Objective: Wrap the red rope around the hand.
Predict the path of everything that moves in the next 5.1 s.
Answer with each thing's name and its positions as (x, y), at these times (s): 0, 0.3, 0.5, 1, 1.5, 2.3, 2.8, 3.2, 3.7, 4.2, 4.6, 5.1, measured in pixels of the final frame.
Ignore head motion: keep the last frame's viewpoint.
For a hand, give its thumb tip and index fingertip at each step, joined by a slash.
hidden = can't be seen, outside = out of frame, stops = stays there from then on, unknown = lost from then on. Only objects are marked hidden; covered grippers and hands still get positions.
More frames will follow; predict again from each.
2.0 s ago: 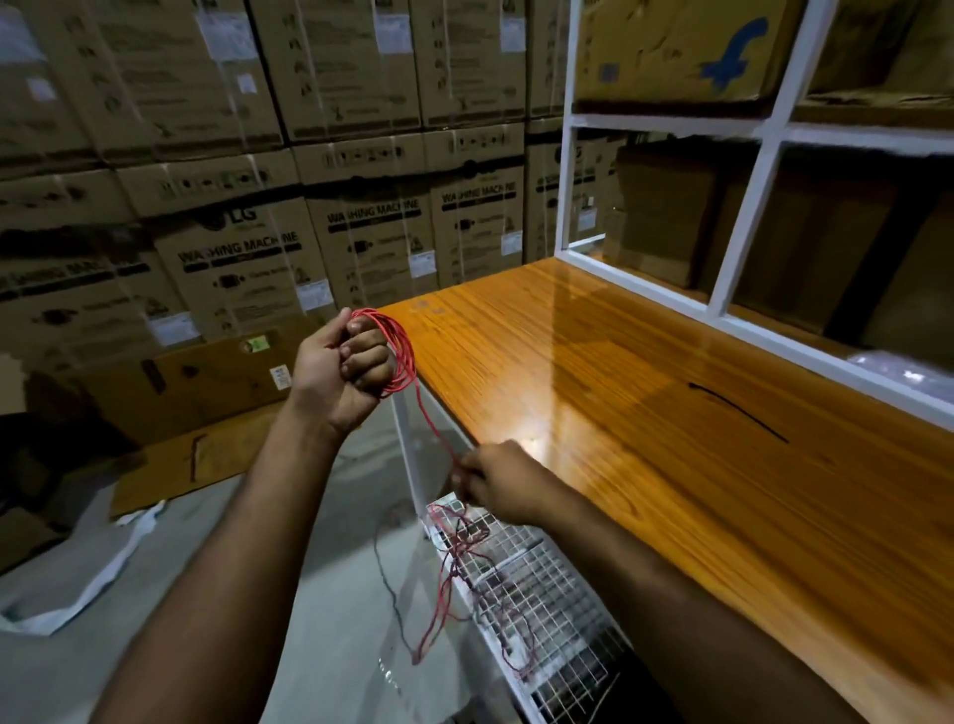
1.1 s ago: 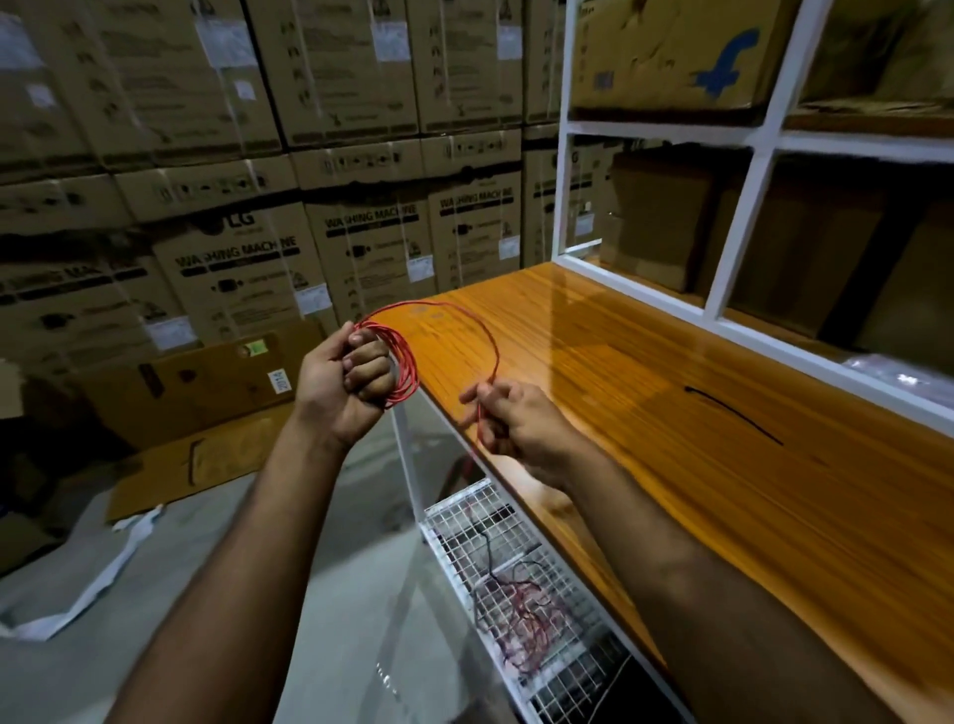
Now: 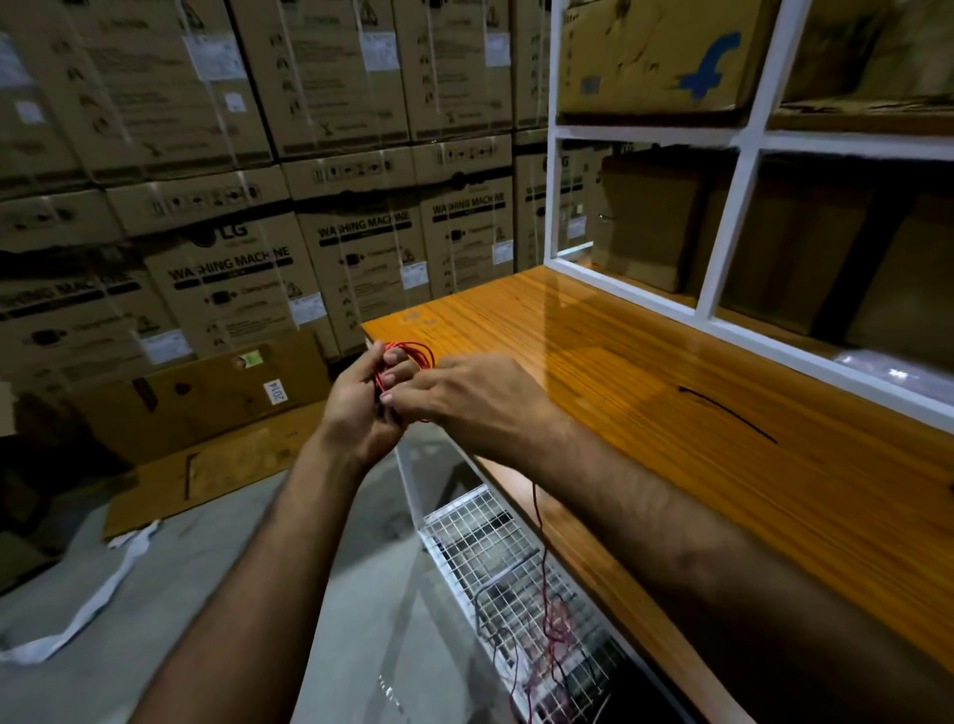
red rope: (417, 357) (436, 406) (441, 405) (424, 411) (398, 380) (375, 369) (386, 390) (436, 388) (399, 376) (299, 332) (347, 361) (366, 391)
left hand: (382, 340)/(390, 361) (416, 345)/(435, 370) (418, 346)/(420, 371) (402, 362)/(420, 393) (360, 338)/(352, 359) (332, 326)/(331, 347) (392, 337)/(406, 352) (407, 331)/(430, 358) (367, 331)/(355, 350) (249, 297)/(235, 313) (301, 321)/(300, 339) (366, 339)/(380, 364)
right hand: (424, 398)/(391, 398) (424, 355)/(440, 343) (419, 357)/(468, 371) (481, 330)/(473, 353) (485, 417)/(485, 423) (452, 435)/(447, 436) (395, 362)/(407, 352) (413, 315)/(450, 322) (458, 393)/(461, 420) (447, 475)/(447, 485) (436, 454)/(434, 450) (430, 369)/(430, 381)

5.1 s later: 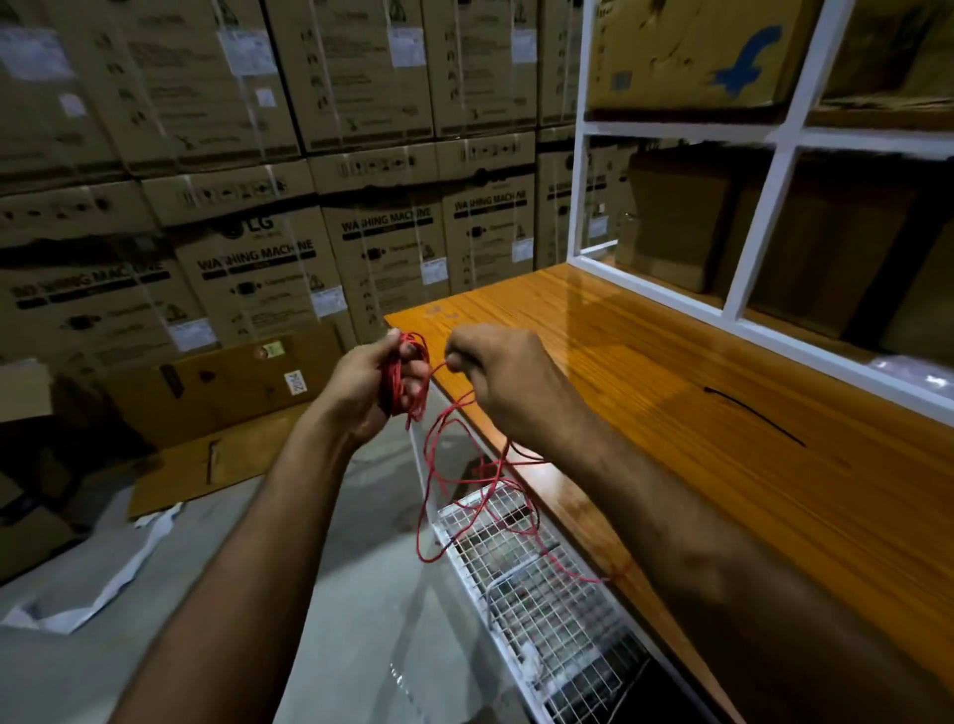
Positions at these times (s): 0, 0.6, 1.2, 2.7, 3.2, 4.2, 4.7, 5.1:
red rope: (396, 378) (446, 378) (442, 384) (381, 378) (407, 384) (408, 381) (321, 325) (387, 373)
left hand: (396, 328)/(410, 353) (431, 333)/(451, 368) (403, 324)/(409, 358) (345, 336)/(325, 366) (370, 338)/(351, 368) (371, 336)/(358, 364) (270, 289)/(257, 314) (350, 328)/(348, 356)
right hand: (461, 358)/(459, 369) (455, 314)/(465, 318) (429, 339)/(439, 328) (458, 465)/(453, 465) (473, 495)/(464, 490) (448, 468)/(447, 465) (478, 470)/(475, 483) (467, 426)/(467, 428)

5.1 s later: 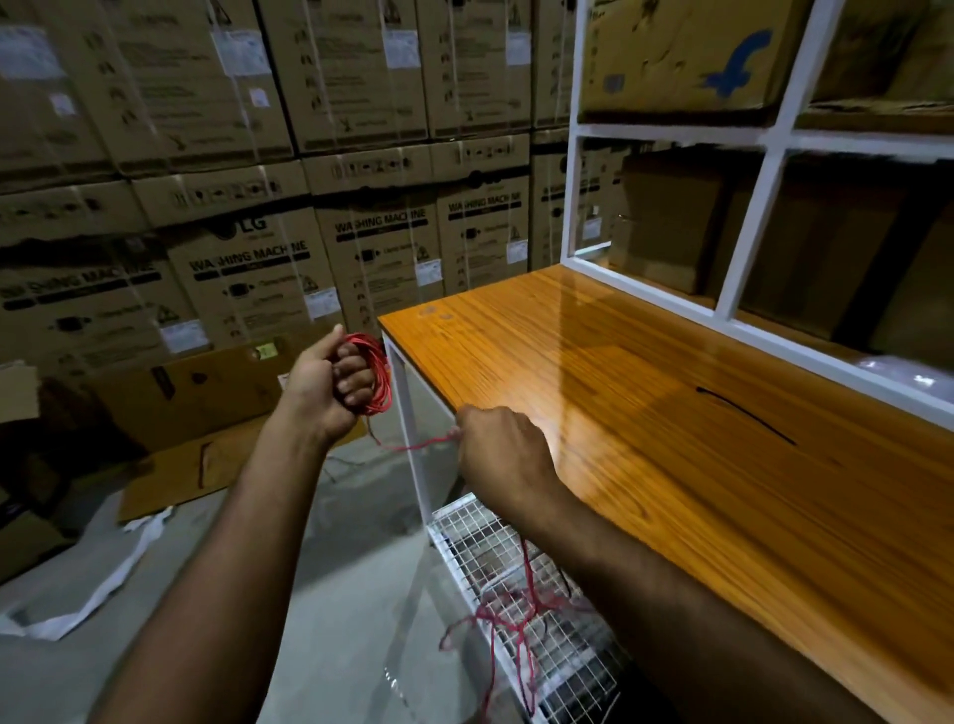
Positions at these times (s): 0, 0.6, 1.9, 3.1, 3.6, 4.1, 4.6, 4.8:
red rope: (380, 373) (460, 409) (403, 395) (406, 387) (428, 410) (448, 409) (445, 402) (435, 385)
left hand: (343, 328)/(341, 355) (435, 356)/(437, 386) (367, 350)/(355, 375) (364, 339)/(373, 361) (417, 345)/(435, 372) (425, 338)/(435, 366) (405, 334)/(406, 370) (390, 332)/(382, 364)
right hand: (460, 426)/(461, 428) (452, 316)/(464, 342) (462, 440)/(454, 453) (437, 438)/(426, 441) (416, 342)/(452, 356) (433, 352)/(436, 367) (430, 345)/(431, 380) (443, 396)/(442, 393)

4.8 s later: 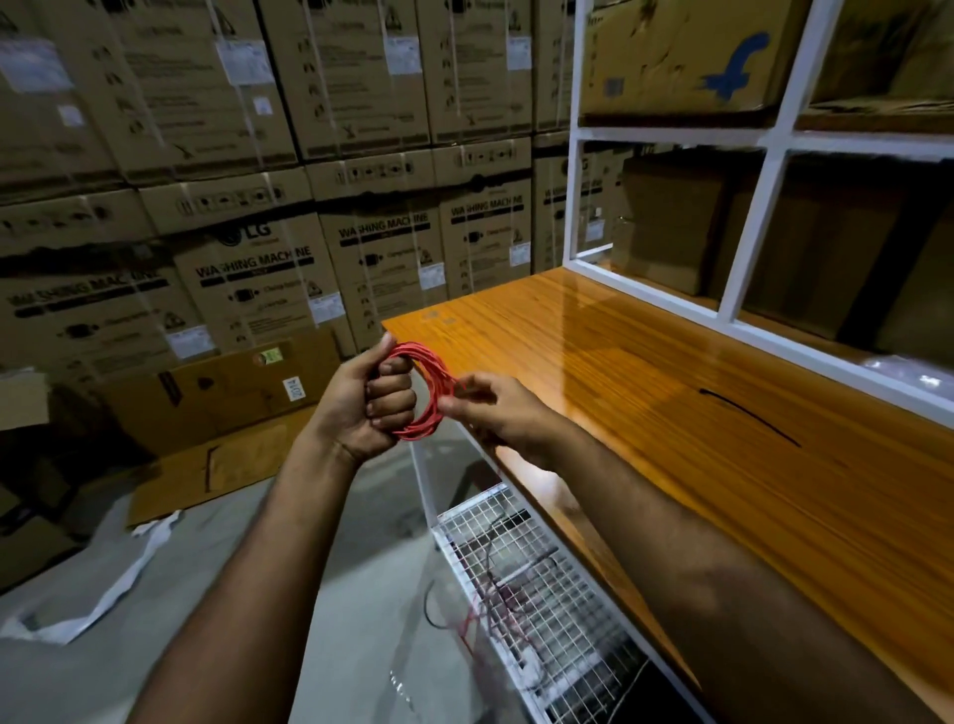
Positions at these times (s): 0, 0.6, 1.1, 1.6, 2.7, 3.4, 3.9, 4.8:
red rope: (437, 390) (383, 376) (386, 376) (406, 378) (449, 399) (433, 399) (378, 392) (405, 383)
left hand: (392, 337)/(384, 369) (339, 332)/(331, 363) (334, 337)/(335, 365) (359, 336)/(371, 364) (419, 337)/(421, 370) (390, 342)/(379, 380) (329, 348)/(324, 380) (386, 345)/(411, 376)
right hand: (444, 400)/(444, 397) (504, 401)/(495, 399) (531, 418)/(529, 427) (426, 444)/(437, 451) (444, 375)/(438, 391) (461, 430)/(459, 437) (530, 425)/(521, 431) (416, 437)/(399, 441)

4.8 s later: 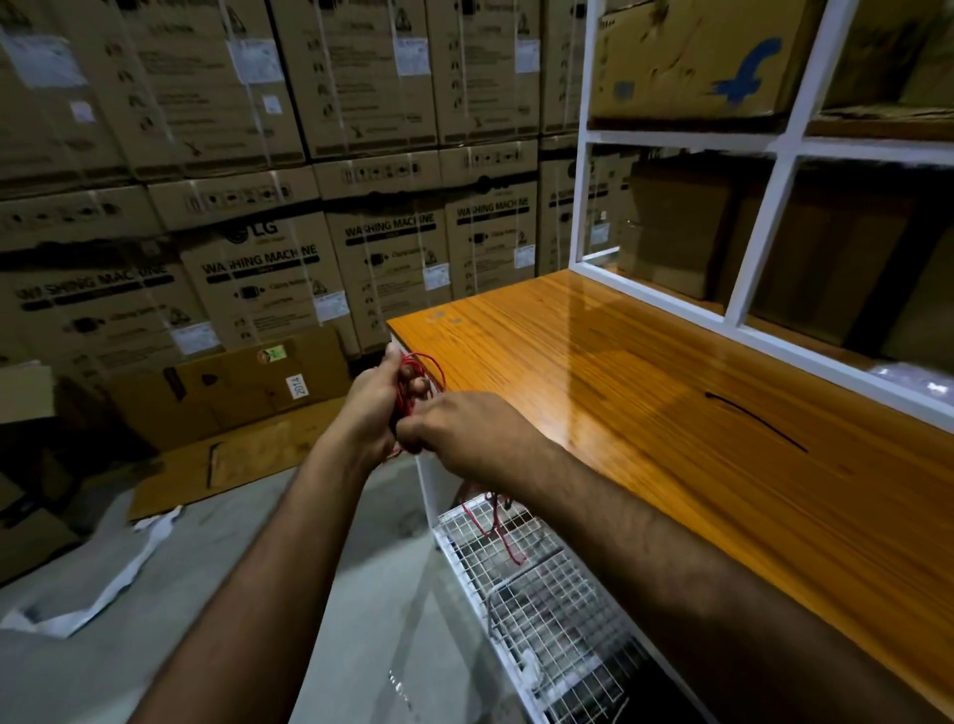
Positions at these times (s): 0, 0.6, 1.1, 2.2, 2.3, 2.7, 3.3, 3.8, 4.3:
red rope: (414, 381) (451, 403) (407, 385) (324, 360) (344, 357) (377, 357) (432, 369) (398, 359) (389, 352)
left hand: (396, 343)/(420, 375) (425, 344)/(420, 381) (376, 336)/(370, 363) (269, 331)/(270, 347) (290, 324)/(291, 342) (328, 320)/(327, 341) (392, 319)/(386, 345) (357, 314)/(349, 340) (348, 309)/(347, 334)
right hand: (425, 434)/(408, 439) (459, 362)/(484, 384) (525, 416)/(513, 428) (709, 435)/(694, 417) (646, 411)/(632, 403) (489, 551)/(490, 560) (435, 428)/(468, 382) (488, 438)/(483, 442) (562, 412)/(559, 414)

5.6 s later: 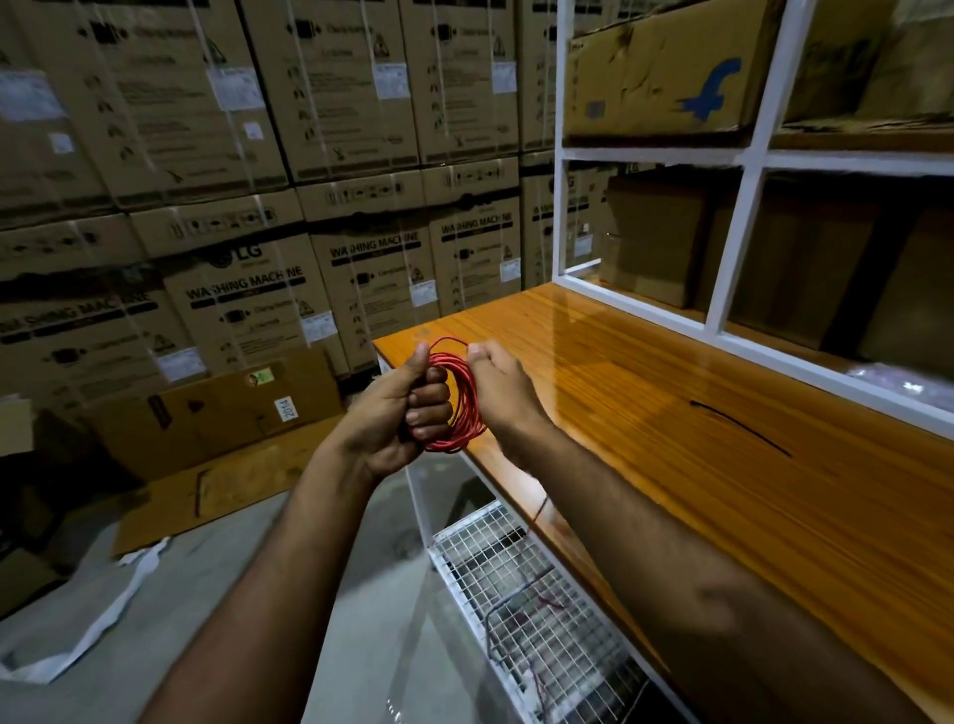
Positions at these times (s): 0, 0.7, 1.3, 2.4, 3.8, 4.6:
red rope: (465, 402) (453, 407) (350, 379) (452, 413) (403, 395) (409, 415)
left hand: (425, 345)/(431, 381) (409, 348)/(399, 382) (294, 343)/(292, 370) (416, 346)/(441, 384) (354, 357)/(351, 381) (385, 358)/(400, 389)
right hand: (468, 342)/(459, 372) (477, 370)/(483, 395) (519, 468)/(512, 478) (440, 356)/(450, 360) (545, 470)/(537, 472) (394, 425)/(393, 419)

